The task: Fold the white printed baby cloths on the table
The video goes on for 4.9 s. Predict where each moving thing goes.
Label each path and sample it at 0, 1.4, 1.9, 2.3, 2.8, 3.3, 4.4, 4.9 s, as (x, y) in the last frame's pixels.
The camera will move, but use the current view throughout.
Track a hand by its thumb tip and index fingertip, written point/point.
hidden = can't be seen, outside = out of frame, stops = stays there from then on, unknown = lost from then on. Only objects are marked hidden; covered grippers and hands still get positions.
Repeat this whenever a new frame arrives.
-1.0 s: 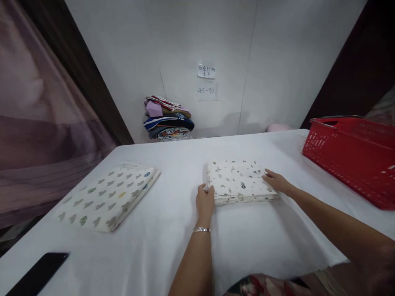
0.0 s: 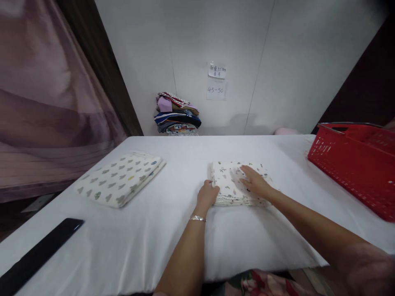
folded white cloth with small mixed prints: (241, 183) (248, 184) (245, 186) (245, 192) (246, 190) (247, 188) (248, 199) (248, 201)
left hand: (216, 188)/(211, 182) (219, 182)/(221, 184) (222, 188)/(222, 191) (222, 204)/(208, 191) (236, 215)/(241, 197) (224, 213)/(231, 194) (215, 175)/(211, 170) (222, 177)/(220, 176)
right hand: (242, 179)/(239, 168) (258, 207)/(247, 192) (269, 201)/(261, 183) (279, 202)/(267, 192) (282, 196)/(269, 187) (284, 192)/(272, 183) (258, 171)/(257, 166) (249, 174)/(245, 172)

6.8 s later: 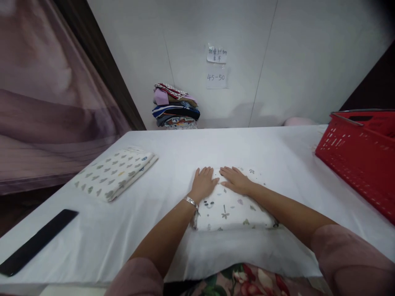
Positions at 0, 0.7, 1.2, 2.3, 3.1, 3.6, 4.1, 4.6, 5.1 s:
folded white cloth with small mixed prints: (235, 200) (234, 199) (235, 198) (252, 199) (250, 200) stops
left hand: (217, 179)/(214, 170) (212, 177)/(210, 167) (203, 192)/(197, 187) (205, 185)/(208, 180) (207, 184)/(209, 186) (205, 183)/(207, 185) (207, 182)/(209, 186) (206, 180)/(208, 183) (206, 180)/(206, 185)
right hand: (222, 184)/(219, 172) (238, 176)/(238, 167) (263, 196)/(265, 182) (210, 190)/(213, 191) (214, 185)/(214, 188) (212, 183)/(212, 187) (215, 188)/(206, 186) (218, 189)/(212, 181) (225, 174)/(222, 176)

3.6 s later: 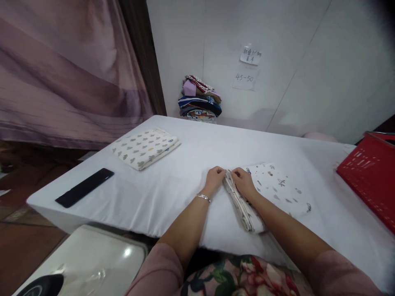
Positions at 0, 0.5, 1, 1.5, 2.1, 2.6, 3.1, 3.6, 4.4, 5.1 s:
left hand: (224, 172)/(225, 174) (227, 171)/(227, 175) (226, 169)/(226, 172) (225, 169)/(224, 174) (224, 170)/(223, 174) (224, 169)/(223, 171) (243, 181)/(242, 173) (242, 182)/(241, 173) (242, 181)/(242, 173) (233, 182)/(235, 176)
right hand: (232, 173)/(230, 176) (233, 178)/(224, 175) (236, 179)/(230, 172) (243, 168)/(240, 169) (242, 168)/(239, 171) (240, 167)/(237, 169) (240, 168)/(238, 166) (247, 167)/(246, 161) (285, 187)/(290, 189) (248, 219)/(242, 201)

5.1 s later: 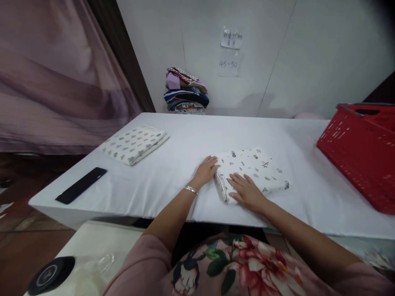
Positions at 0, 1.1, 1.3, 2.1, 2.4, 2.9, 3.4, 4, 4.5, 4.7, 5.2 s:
folded white cloth with small mixed prints: (250, 173) (245, 175) (245, 166) (244, 160) stops
left hand: (217, 165)/(219, 161) (216, 157)/(214, 156) (217, 160)/(214, 164) (219, 162)/(215, 162) (226, 169)/(220, 165) (240, 176)/(241, 174) (238, 173)/(240, 175) stops
right hand: (231, 194)/(226, 181) (272, 173)/(276, 163) (268, 152)/(270, 141) (261, 170)/(267, 159) (269, 169)/(269, 163) (259, 178)/(255, 176) (259, 177)/(255, 175) (259, 177)/(255, 176) (260, 178)/(254, 177) stops

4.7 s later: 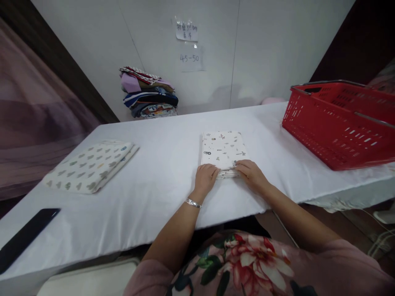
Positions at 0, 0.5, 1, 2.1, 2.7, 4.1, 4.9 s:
right hand: (239, 171)/(234, 171) (238, 170)/(233, 172) (238, 170)/(233, 171) (237, 171)/(231, 170) (242, 173)/(237, 168) (252, 174)/(250, 169) (249, 172)/(248, 165)

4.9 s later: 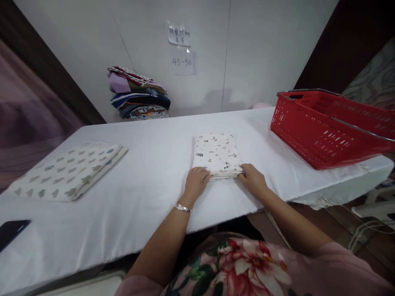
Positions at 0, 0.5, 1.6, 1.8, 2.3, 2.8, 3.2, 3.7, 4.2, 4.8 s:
left hand: (210, 175)/(212, 175) (211, 175)/(212, 175) (210, 175)/(211, 176) (210, 175)/(211, 176) (209, 176)/(210, 177) (209, 178)/(210, 178) (209, 178)/(212, 176) (207, 174)/(210, 178) (206, 160)/(206, 157) (200, 163)/(197, 155)
right hand: (241, 173)/(240, 167) (240, 173)/(238, 167) (239, 173)/(236, 166) (240, 173)/(237, 167) (231, 169)/(229, 157) (224, 166)/(222, 156) (213, 165)/(212, 156) (214, 166)/(212, 156) (205, 144)/(205, 137) (200, 137)/(201, 141)

